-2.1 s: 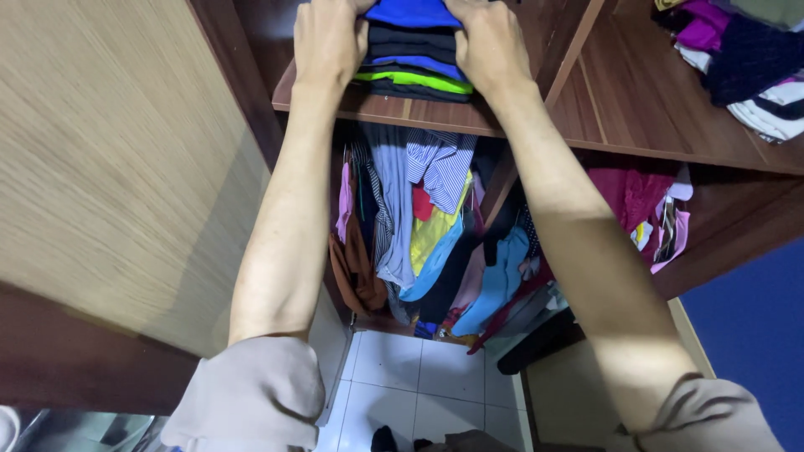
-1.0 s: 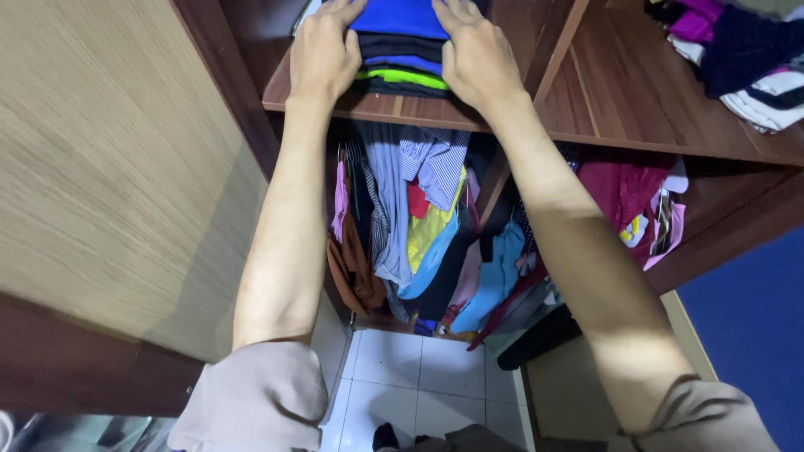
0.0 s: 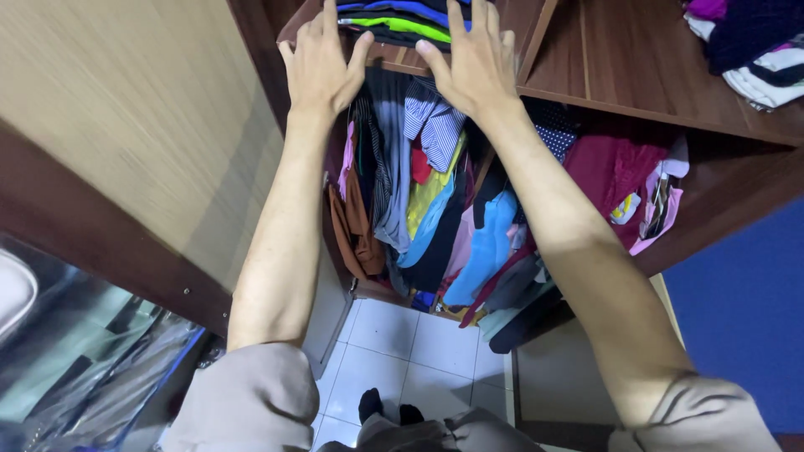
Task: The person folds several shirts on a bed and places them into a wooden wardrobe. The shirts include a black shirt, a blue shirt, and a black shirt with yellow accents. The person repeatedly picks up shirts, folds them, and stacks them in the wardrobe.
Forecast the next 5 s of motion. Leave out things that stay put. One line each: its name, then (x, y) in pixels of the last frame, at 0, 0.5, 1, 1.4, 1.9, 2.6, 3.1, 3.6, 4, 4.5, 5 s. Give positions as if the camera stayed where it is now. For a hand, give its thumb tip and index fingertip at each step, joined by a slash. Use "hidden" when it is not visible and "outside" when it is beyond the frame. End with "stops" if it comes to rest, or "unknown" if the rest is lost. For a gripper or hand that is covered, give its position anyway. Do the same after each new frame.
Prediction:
left hand: (370, 35)/outside (372, 83)/(330, 49) (358, 124)/(317, 91) (346, 176)/(305, 143) (335, 237)/(290, 203) (340, 281)/(286, 256) (339, 336)/(277, 322) (319, 415)/(250, 409) outside outside outside
right hand: (423, 42)/outside (420, 83)/(446, 33) (411, 122)/(433, 74) (404, 170)/(426, 124) (400, 222)/(423, 173) (400, 257)/(411, 203) (397, 297)/(397, 239) (373, 359)/(368, 293) (355, 436)/(343, 365) outside outside

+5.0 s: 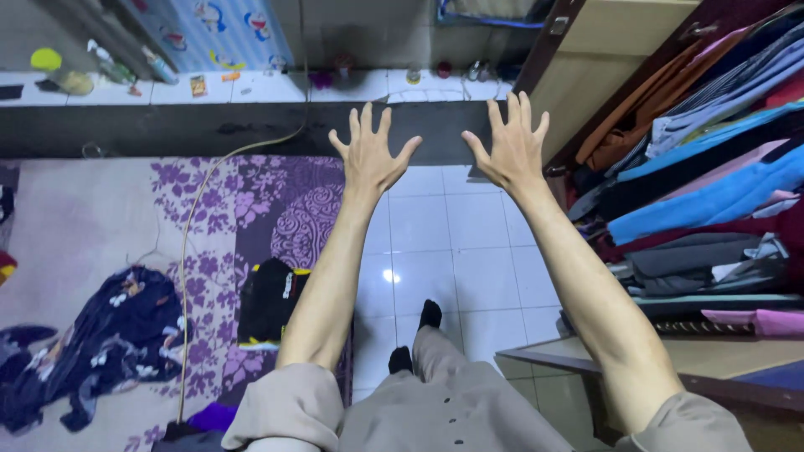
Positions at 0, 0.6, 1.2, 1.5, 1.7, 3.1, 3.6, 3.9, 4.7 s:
left hand: (417, 139)/(389, 112) (362, 180)/(329, 158) (317, 210)/(279, 196) (305, 227)/(265, 220) (297, 243)/(256, 241) (267, 318)/(239, 326) (287, 318)/(263, 328) (291, 316)/(268, 326) (294, 314)/(275, 324)
right hand: (465, 133)/(490, 102) (414, 157)/(433, 123) (365, 174)/(373, 137) (348, 186)/(351, 149) (338, 199)/(336, 161) (293, 264)/(290, 238) (296, 273)/(294, 251) (301, 275)/(299, 255) (305, 284)/(304, 268)

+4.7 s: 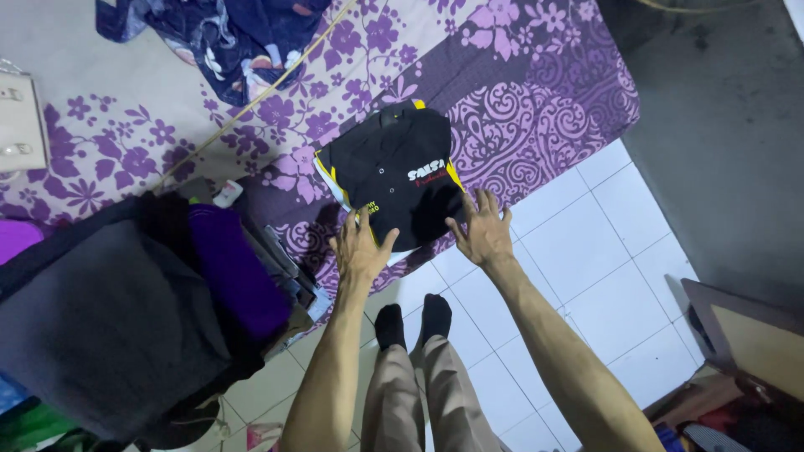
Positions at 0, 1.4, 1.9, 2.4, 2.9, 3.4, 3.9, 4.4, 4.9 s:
black polo shirt with printed lettering: (391, 176) (391, 176) (392, 179) (400, 188) (408, 197) (439, 211) (532, 228) (763, 291) outside
left hand: (396, 230)/(366, 207) (401, 217)/(376, 217) (388, 211)/(357, 190) (390, 210)/(377, 159) (390, 219)/(361, 171) (409, 233)/(383, 171) (480, 252)/(482, 164) (661, 296)/(756, 179) outside
right hand: (445, 219)/(463, 194) (431, 213)/(443, 176) (439, 196)/(440, 179) (432, 195)/(439, 185) (446, 205)/(442, 159) (485, 224)/(486, 167) (573, 243)/(569, 190) (768, 313)/outside outside

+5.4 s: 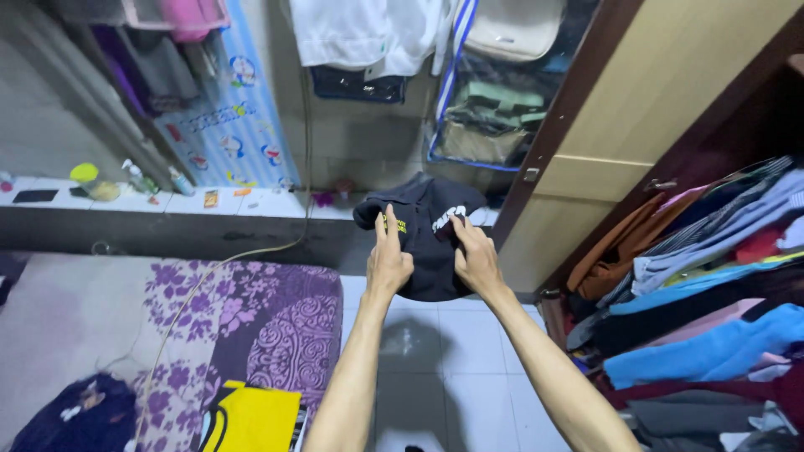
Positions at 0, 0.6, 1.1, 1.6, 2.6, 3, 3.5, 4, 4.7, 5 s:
black polo shirt with printed lettering: (423, 235) (522, 198) (599, 169) (680, 126) outside outside outside outside outside outside
left hand: (399, 257)/(389, 206) (491, 218)/(491, 160) (556, 190)/(573, 128) (621, 156)/(653, 89) (766, 90)/outside outside outside outside outside outside
right hand: (459, 248)/(446, 216) (557, 219)/(552, 182) (634, 203)/(637, 165) (707, 179)/(721, 140) outside outside outside outside outside outside

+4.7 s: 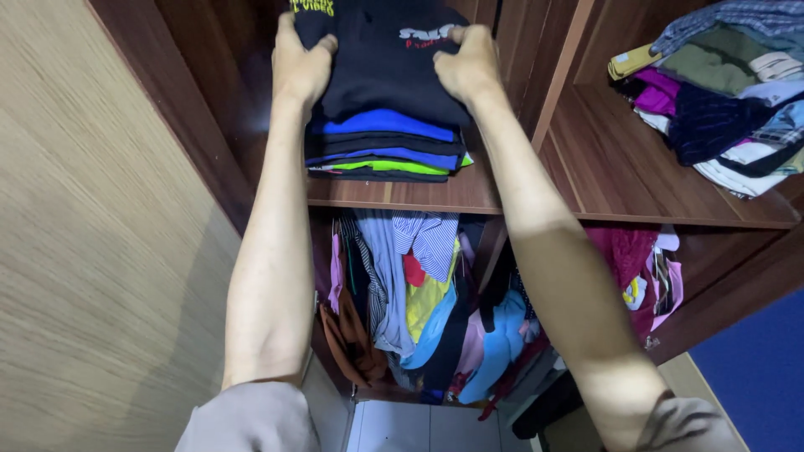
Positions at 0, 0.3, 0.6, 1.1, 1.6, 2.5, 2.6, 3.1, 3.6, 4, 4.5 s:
black polo shirt with printed lettering: (383, 56) (374, 65) (376, 102) (376, 102) (376, 102) (376, 102) (376, 102) (376, 102) hidden hidden hidden
left hand: (331, 41)/(305, 13) (344, 67)/(283, 25) (359, 60)/(321, 25) (345, 73)/(318, 44) (332, 103)/(320, 77) (349, 186)/(311, 155) (349, 199)/(316, 171) (342, 253)/(298, 227) (335, 332)/(291, 299) (340, 415)/(292, 377) outside
right hand: (438, 54)/(450, 31) (431, 82)/(450, 51) (393, 72)/(407, 43) (400, 85)/(420, 57) (407, 107)/(420, 80) (416, 182)/(420, 132) (416, 191)/(422, 140) (414, 227)/(418, 185) (406, 305)/(412, 252) (420, 370)/(424, 314) (428, 443)/(428, 371)

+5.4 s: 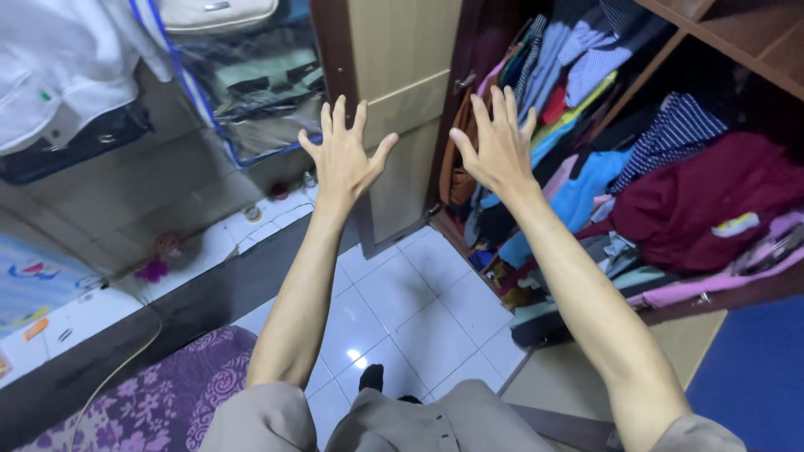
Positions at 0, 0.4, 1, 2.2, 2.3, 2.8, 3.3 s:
left hand: (395, 137)/(366, 105) (352, 174)/(321, 149) (298, 229)/(268, 210) (220, 426)/(175, 412) (219, 444)/(173, 430) outside outside
right hand: (453, 131)/(474, 98) (414, 160)/(428, 128) (356, 202)/(364, 169) (273, 359)/(270, 315) (270, 375)/(267, 330) (252, 419)/(242, 376) outside/(209, 418)

